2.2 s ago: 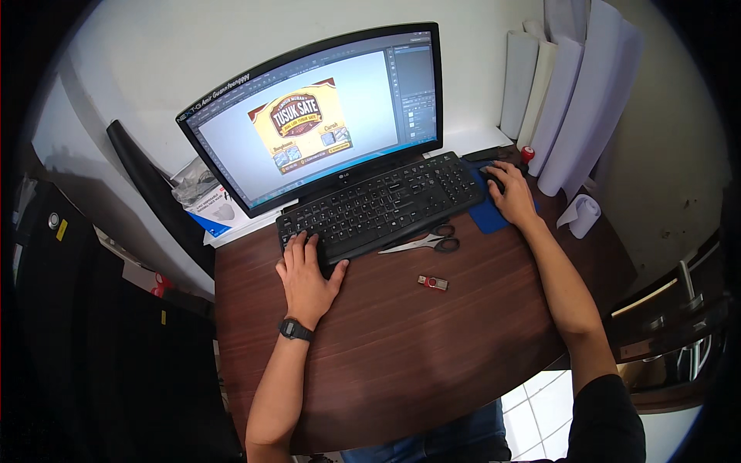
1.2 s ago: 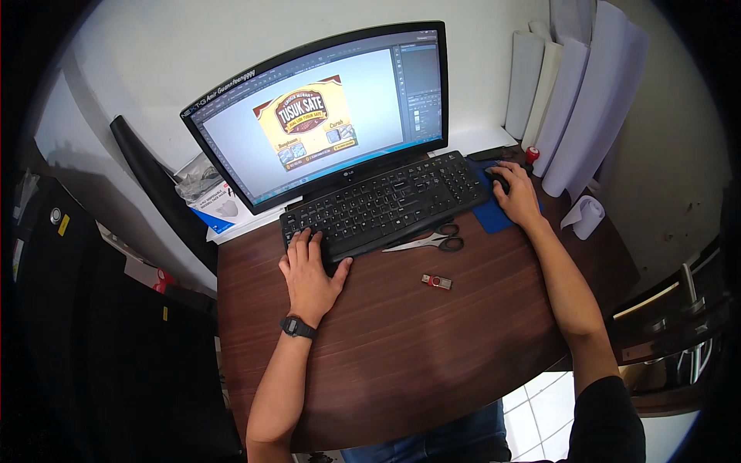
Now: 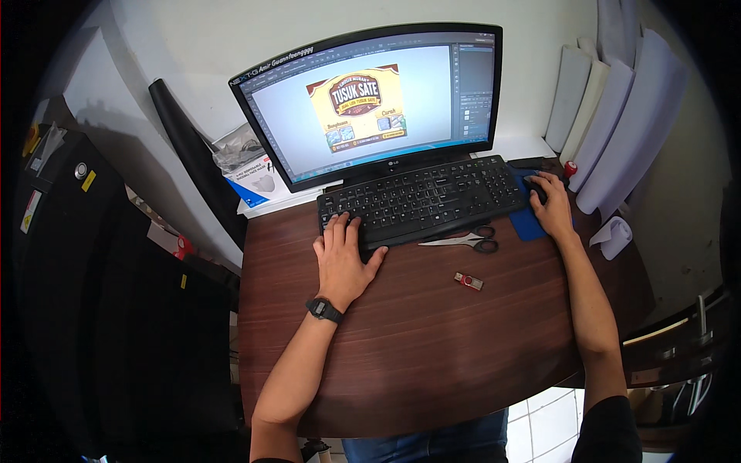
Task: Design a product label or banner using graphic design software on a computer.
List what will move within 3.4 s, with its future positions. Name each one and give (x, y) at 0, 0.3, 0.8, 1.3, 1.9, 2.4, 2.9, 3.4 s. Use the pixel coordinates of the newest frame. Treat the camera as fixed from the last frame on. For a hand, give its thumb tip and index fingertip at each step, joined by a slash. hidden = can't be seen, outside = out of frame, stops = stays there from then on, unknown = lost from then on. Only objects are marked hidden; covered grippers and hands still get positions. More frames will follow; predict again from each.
right hand: (534, 193)/(534, 177) (533, 194)/(534, 177) (533, 191)/(534, 173) (515, 199)/(517, 170) (507, 198)/(513, 167) (490, 202)/(504, 164) (493, 202)/(507, 163) (531, 185)/(537, 164)

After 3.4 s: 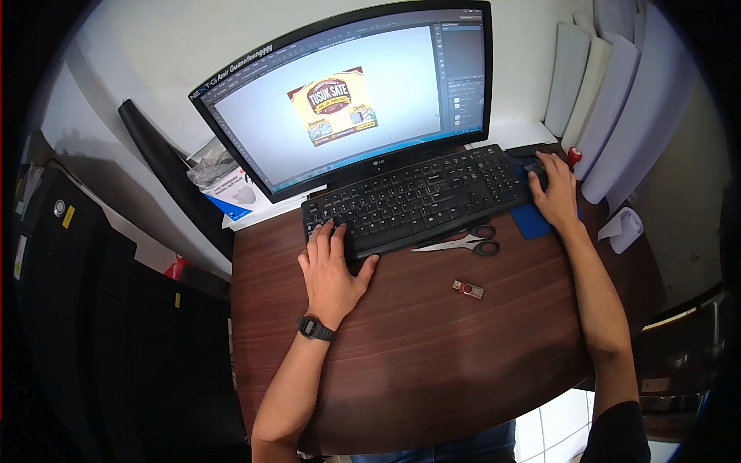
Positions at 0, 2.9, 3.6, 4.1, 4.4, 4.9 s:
right hand: (533, 175)/(539, 151) (532, 180)/(532, 167) stops

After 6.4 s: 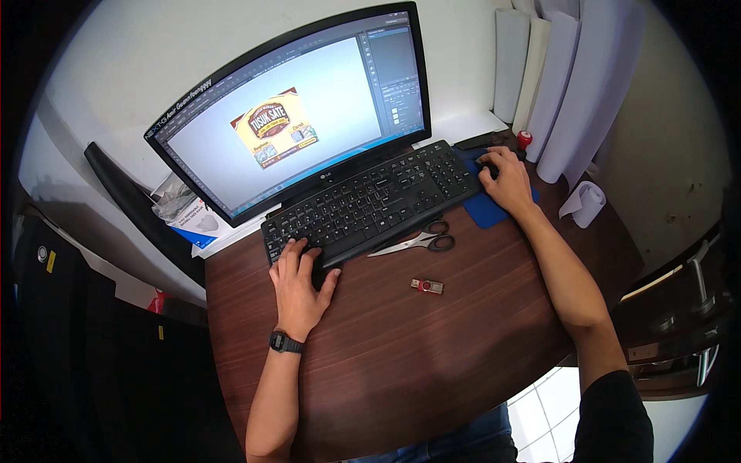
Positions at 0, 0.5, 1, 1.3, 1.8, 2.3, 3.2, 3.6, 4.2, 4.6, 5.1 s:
left hand: (334, 273)/(318, 250) (334, 273)/(316, 250) (334, 274)/(317, 250) (334, 273)/(317, 249) (337, 271)/(318, 248) (336, 268)/(308, 244) (330, 269)/(299, 244) (331, 268)/(302, 242) stops
right hand: (485, 169)/(483, 160) (485, 168)/(483, 158) (484, 168)/(482, 157) (484, 168)/(482, 157) (486, 168)/(485, 156) (482, 166)/(482, 153) (470, 170)/(472, 142) (482, 168)/(480, 158) stops

